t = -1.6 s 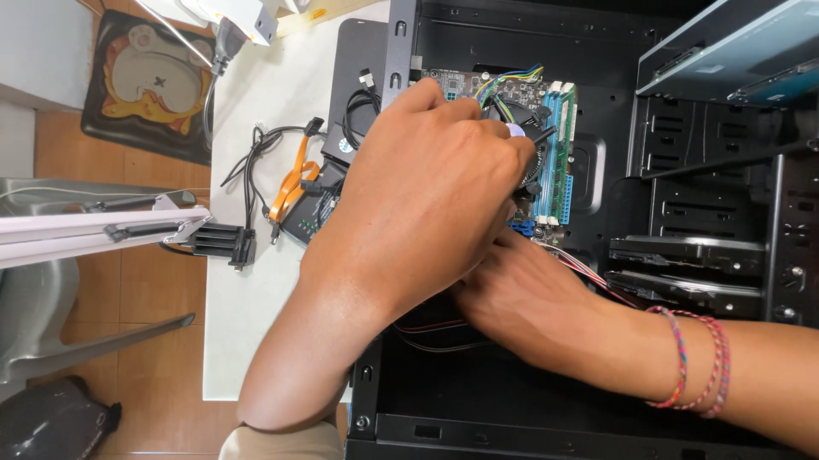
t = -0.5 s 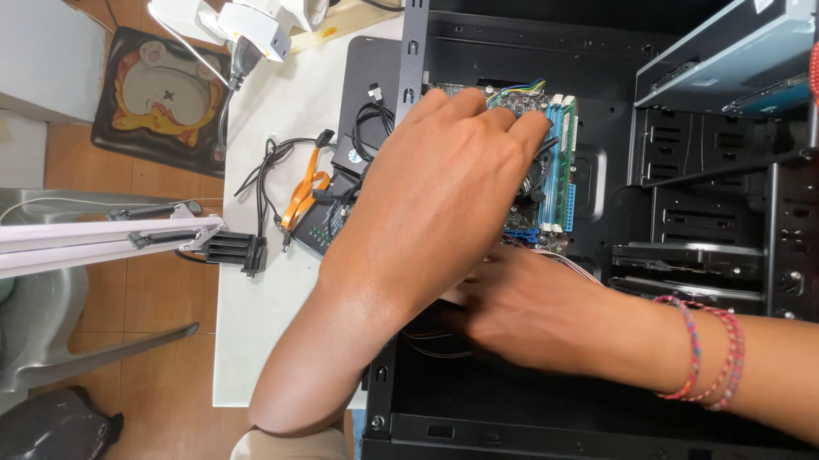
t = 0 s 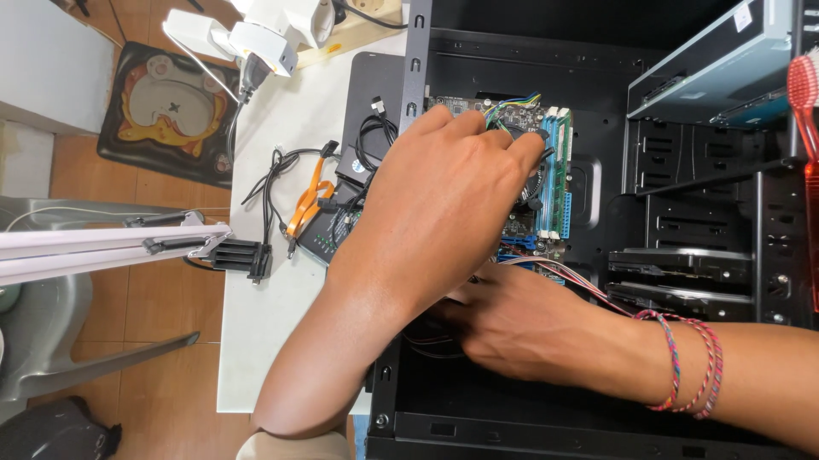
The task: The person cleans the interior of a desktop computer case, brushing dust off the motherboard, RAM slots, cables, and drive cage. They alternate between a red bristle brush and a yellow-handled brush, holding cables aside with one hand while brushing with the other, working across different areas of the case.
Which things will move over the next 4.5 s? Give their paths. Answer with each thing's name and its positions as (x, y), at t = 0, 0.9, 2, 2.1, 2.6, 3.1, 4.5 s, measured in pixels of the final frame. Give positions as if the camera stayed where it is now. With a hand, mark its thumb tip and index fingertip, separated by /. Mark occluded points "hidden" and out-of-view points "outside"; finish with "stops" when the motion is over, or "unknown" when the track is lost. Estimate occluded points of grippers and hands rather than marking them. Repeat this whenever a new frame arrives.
multicolored ribbon cable with black connector: hidden hidden (619, 236) (629, 230) (799, 109) (755, 154) (754, 160)
bundle of red, white and black wires: (550, 268) (476, 346) (636, 365) (642, 372) (706, 376) (665, 357) (665, 357)
motherboard with fan and blue slots: (493, 207) (493, 209) (513, 222) stops
left hand: (488, 182)/(505, 165) (502, 181)/(507, 172) (617, 237)/(588, 204) (636, 240)/(606, 204) (745, 412)/(793, 337) (676, 295)/(751, 174) (749, 184)/(759, 149)
right hand: (488, 353)/(502, 337) (463, 329)/(439, 306) (633, 251)/(586, 213) (656, 249)/(632, 229) outside (810, 173)/outside outside

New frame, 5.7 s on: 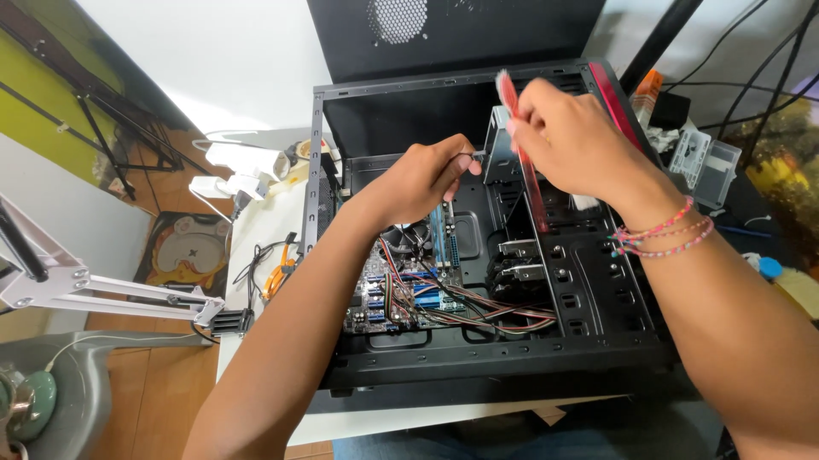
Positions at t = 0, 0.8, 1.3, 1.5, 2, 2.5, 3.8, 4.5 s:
red toothbrush with white bristles: (525, 156) (530, 118) (536, 137) (539, 126) (533, 130) (545, 126) (541, 130) (540, 142)
multicolored ribbon cable with black connector: (448, 179) (421, 188) (415, 197) (415, 200) (416, 203) (415, 200) (414, 204) (417, 213)
left hand: (468, 159)/(468, 168) (464, 159)/(470, 151) (459, 150)/(464, 147) (459, 154)/(463, 152) (459, 158)/(461, 155) (458, 157)/(464, 155) (458, 165)/(460, 159) (466, 187)/(469, 186)
right hand: (514, 125)/(525, 123) (501, 124)/(506, 118) (495, 161)/(502, 150) (491, 151)/(504, 139) (488, 156)/(497, 143) (497, 159)/(506, 143) (488, 174)/(504, 158) (497, 178)/(503, 162)

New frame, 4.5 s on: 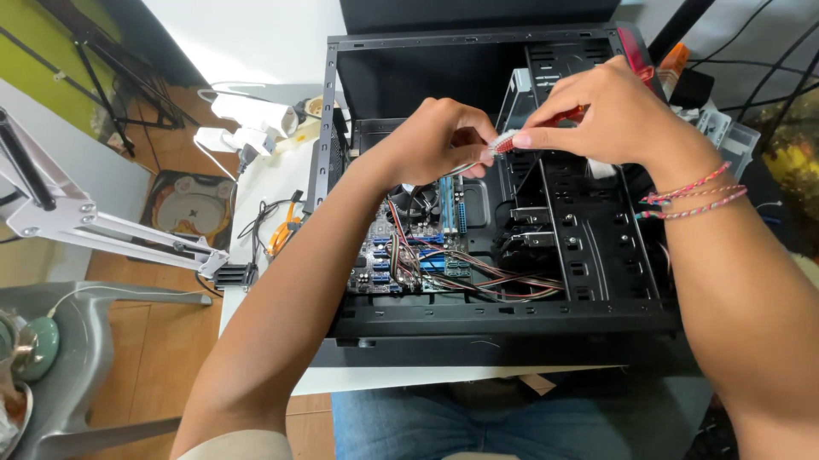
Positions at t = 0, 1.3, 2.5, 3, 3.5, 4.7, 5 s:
red toothbrush with white bristles: (568, 112) (556, 130) (567, 123) (564, 127) (562, 131) (566, 131) (569, 118)
multicolored ribbon cable with black connector: (438, 178) (441, 194) (445, 191) (442, 192) stops
left hand: (491, 153)/(493, 151) (477, 173)/(484, 169) (467, 168)/(483, 154) (470, 170)/(475, 156) (476, 169)/(476, 155) (475, 159)/(477, 146) (478, 155)/(482, 143)
right hand: (525, 144)/(532, 128) (508, 167)/(518, 151) (520, 173)/(527, 151) (517, 175)/(520, 152) (511, 159)/(524, 142) (519, 166)/(529, 147) (525, 131)/(542, 125)

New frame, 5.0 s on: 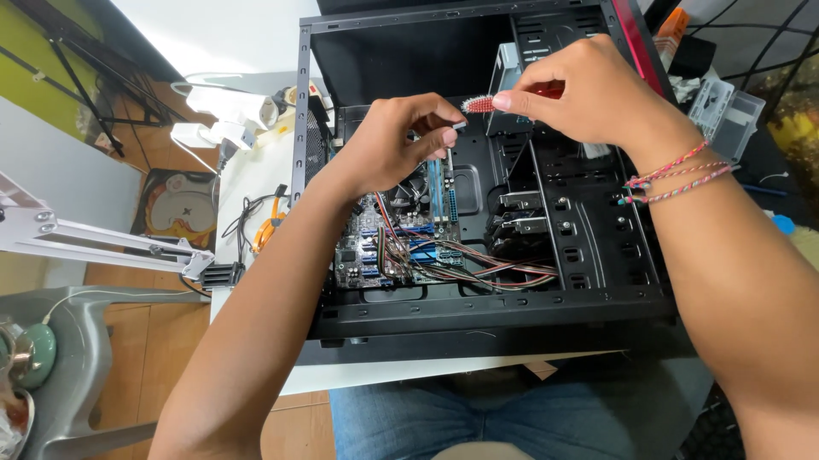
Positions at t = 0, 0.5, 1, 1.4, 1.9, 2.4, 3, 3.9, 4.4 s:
red toothbrush with white bristles: (548, 91) (541, 96) (522, 117) (525, 108) (528, 102) (528, 104) (532, 104) (535, 101) (538, 94)
multicolored ribbon cable with black connector: (417, 170) (416, 173) (410, 175) (407, 175) (408, 173) (405, 175) (406, 174) (405, 171) (410, 144)
left hand: (454, 135)/(457, 122) (456, 150)/(453, 133) (446, 149)/(444, 131) (443, 146)/(440, 128) (447, 142)/(440, 123) (451, 147)/(442, 128) (451, 146)/(443, 129) (449, 141)/(443, 124) (439, 95)/(431, 88)
right hand: (501, 107)/(520, 100) (506, 104)/(502, 104) (482, 137)/(479, 128) (488, 129)/(487, 117) (490, 120)/(487, 110) (491, 125)/(491, 117) (495, 126)/(495, 114) (501, 124)/(501, 112) (504, 121)/(503, 104)

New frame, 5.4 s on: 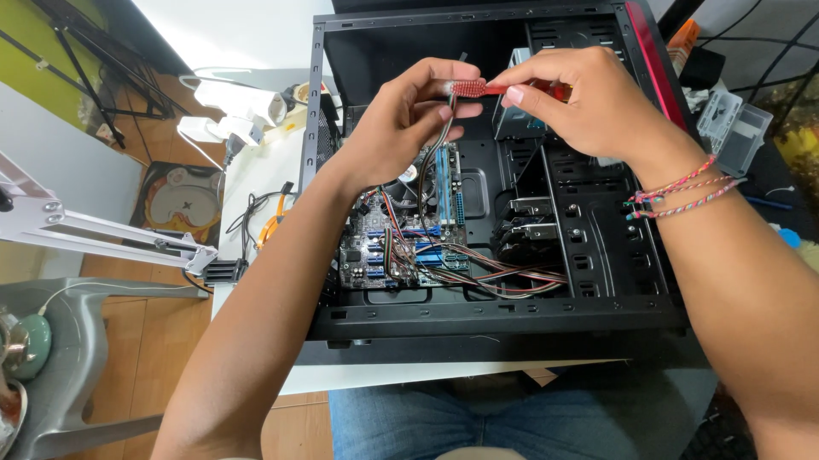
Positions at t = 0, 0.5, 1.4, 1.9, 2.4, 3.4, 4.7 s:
red toothbrush with white bristles: (535, 88) (532, 101) (527, 99) (533, 93) (536, 100) (536, 116) (502, 152)
multicolored ribbon cable with black connector: (429, 153) (431, 157) (432, 158) (435, 159) (436, 168) (445, 180) (434, 149)
left hand: (447, 110)/(473, 73) (439, 126)/(476, 76) (448, 134)/(480, 73) (446, 142)/(482, 74) (455, 156)/(475, 78) (469, 166)/(482, 77) (439, 129)/(439, 33)
right hand: (510, 96)/(497, 86) (503, 113)/(495, 100) (502, 108)/(501, 100) (507, 99)/(510, 90) (511, 110)/(514, 101) (511, 131)/(514, 119) (485, 172)/(479, 162)

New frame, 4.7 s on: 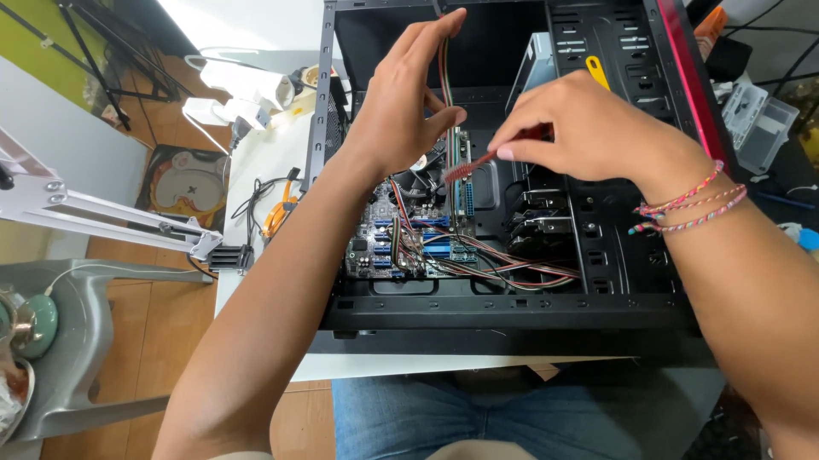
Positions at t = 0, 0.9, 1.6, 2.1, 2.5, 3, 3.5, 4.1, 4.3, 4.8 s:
red toothbrush with white bristles: (522, 139) (509, 165) (506, 161) (516, 154) (513, 141) (517, 148) (518, 151) (508, 168) (540, 121) (594, 133)
multicolored ribbon cable with black connector: (450, 134) (448, 133) (447, 134) (452, 136) (450, 138) (448, 135) (448, 137) (450, 132) (450, 135) (438, 153)
left hand: (456, 113)/(462, 8) (452, 111)/(456, 10) (453, 115)/(460, 14) (457, 109)/(456, 14) (437, 107)/(452, 18) (435, 104)/(453, 15) (434, 106)/(459, 20) (437, 105)/(460, 17) (448, 113)/(469, 15) (476, 109)/(479, 81)
right hand: (503, 159)/(497, 149) (496, 177)/(494, 172) (489, 172)/(491, 169) (498, 176)/(494, 168) (505, 158)/(494, 151) (501, 169)/(494, 164) (511, 173)/(503, 168) (500, 194)/(489, 192) (526, 139)/(521, 125) (588, 110)/(603, 103)

